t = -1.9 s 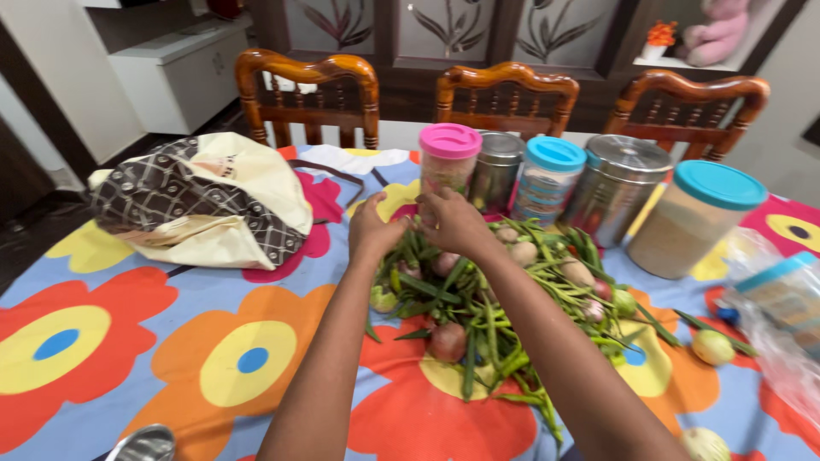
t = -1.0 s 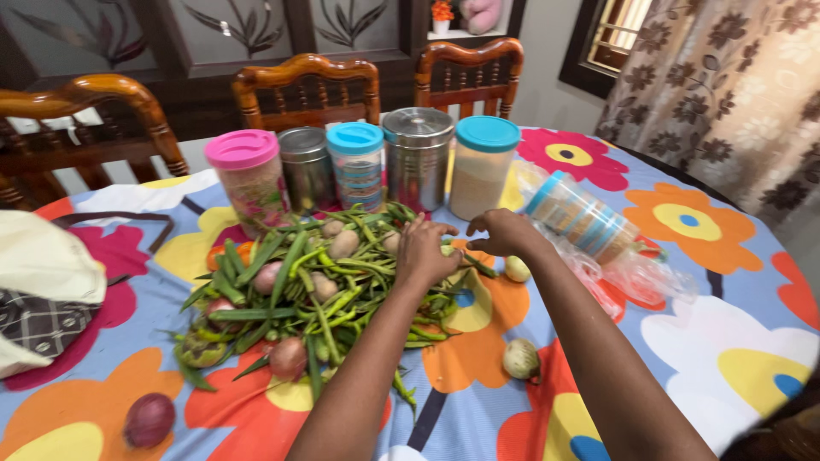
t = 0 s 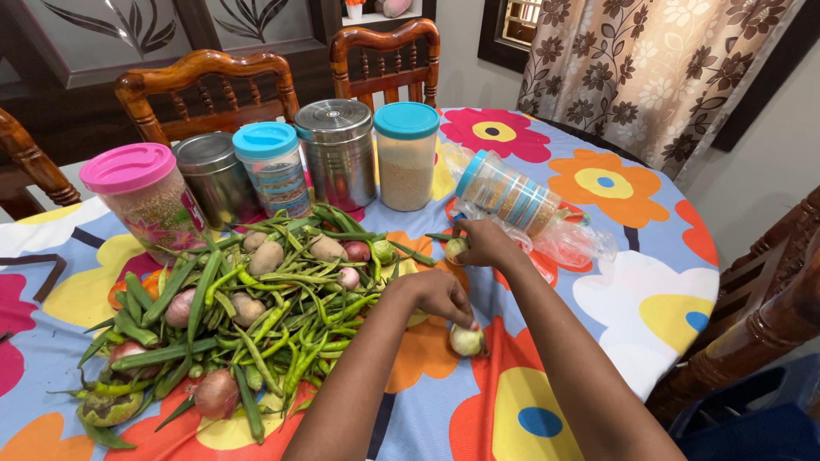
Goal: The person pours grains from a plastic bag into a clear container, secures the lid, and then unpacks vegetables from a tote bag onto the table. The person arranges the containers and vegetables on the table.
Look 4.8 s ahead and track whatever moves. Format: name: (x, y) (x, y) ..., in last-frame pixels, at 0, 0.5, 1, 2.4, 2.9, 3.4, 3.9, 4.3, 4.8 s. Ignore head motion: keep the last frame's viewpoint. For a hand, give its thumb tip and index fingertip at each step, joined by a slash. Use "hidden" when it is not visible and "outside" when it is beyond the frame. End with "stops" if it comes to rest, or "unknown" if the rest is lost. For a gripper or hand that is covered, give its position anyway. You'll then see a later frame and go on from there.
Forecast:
round white eggplant: (466, 339) (466, 339) (463, 316) (312, 215) (310, 214) (305, 210) (302, 215) (326, 220) (326, 220)
small pale yellow-green eggplant: (455, 250) (454, 246) (453, 242) (386, 224) (389, 224) (384, 216) (373, 211) (373, 219) (373, 219)
small green eggplant: (383, 252) (383, 252) (383, 252) (383, 252) (383, 252) (383, 242) (369, 236) stops
left hand: (467, 331)/(464, 320) (470, 323)/(480, 318) (463, 309)/(486, 305) (327, 225)/(328, 197) (325, 225)/(326, 196) (323, 225)/(322, 196) (327, 229)/(318, 195) (294, 260)/(283, 221) (261, 329)/(252, 258)
right hand: (457, 261)/(457, 236) (455, 254)/(455, 233) (452, 250)/(448, 229) (445, 243)/(448, 233) (396, 227)/(403, 208) (399, 244)/(396, 211) (384, 239)/(381, 196) (329, 345)/(296, 259) (301, 332)/(264, 268)

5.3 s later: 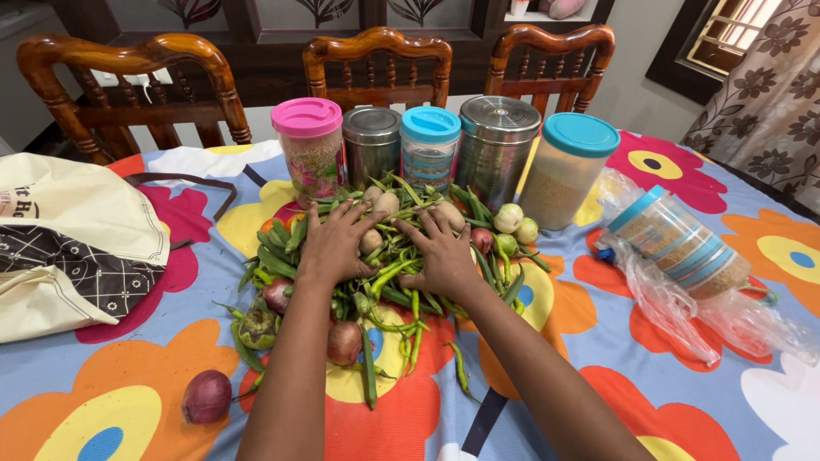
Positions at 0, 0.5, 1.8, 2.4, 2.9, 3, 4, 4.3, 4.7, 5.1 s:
pile of mixed green vegetables: (384, 269) (387, 266) (384, 268) (384, 269) (373, 268) (370, 271) (379, 262) (380, 267) (371, 257) (366, 256)
dark red onion: (208, 397) (208, 397) (204, 386) (236, 321) (231, 349) (229, 356) stops
left hand: (375, 275)/(384, 212) (348, 283)/(350, 215) (218, 261)/(214, 240) (235, 273)/(235, 256) (311, 256)/(281, 220) (334, 252)/(313, 211) (357, 248)/(351, 221) (372, 255)/(377, 213) (458, 256)/(462, 229) (457, 250)/(460, 225)
right hand: (403, 283)/(397, 219) (377, 311)/(355, 251) (210, 398)/(182, 379) (240, 339)/(237, 312) (360, 338)/(334, 295) (394, 365)/(362, 306) (382, 286)/(365, 266) (441, 264)/(430, 247) (476, 302)/(483, 253) (457, 284)/(464, 239)

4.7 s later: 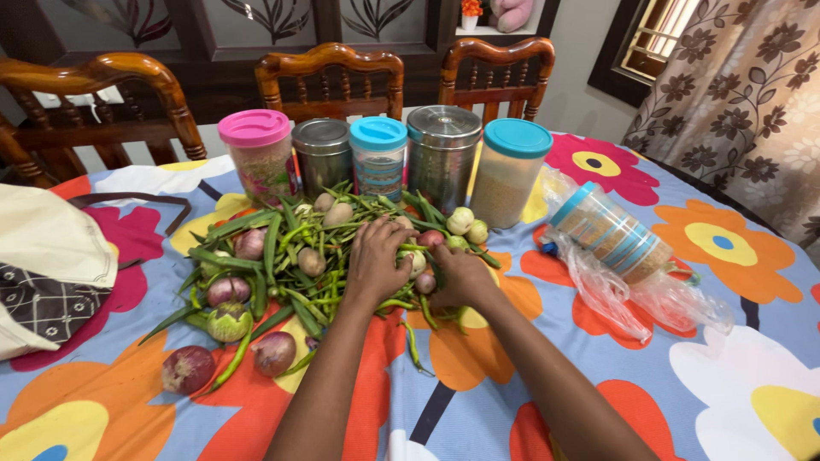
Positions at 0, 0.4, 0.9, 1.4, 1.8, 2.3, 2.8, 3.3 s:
round white eggplant: (460, 220) (460, 220) (460, 220) (460, 220) (466, 222) (544, 254) (596, 265) (596, 265)
small green eggplant: (456, 243) (456, 243) (456, 243) (456, 243) (459, 244) (460, 245) (527, 255) (550, 276)
left hand: (410, 257)/(412, 231) (410, 252)/(411, 228) (450, 254)/(455, 237) (457, 255)/(462, 234) (461, 252)/(455, 225) (462, 257)/(455, 231) (529, 269)/(523, 243) (565, 294)/(561, 259)
right hand: (432, 300)/(436, 253) (414, 284)/(419, 241) (516, 272)/(528, 254) (509, 253)/(511, 234) (474, 238)/(464, 203) (527, 273)/(535, 247) (605, 249)/(638, 214) (600, 265)/(623, 215)

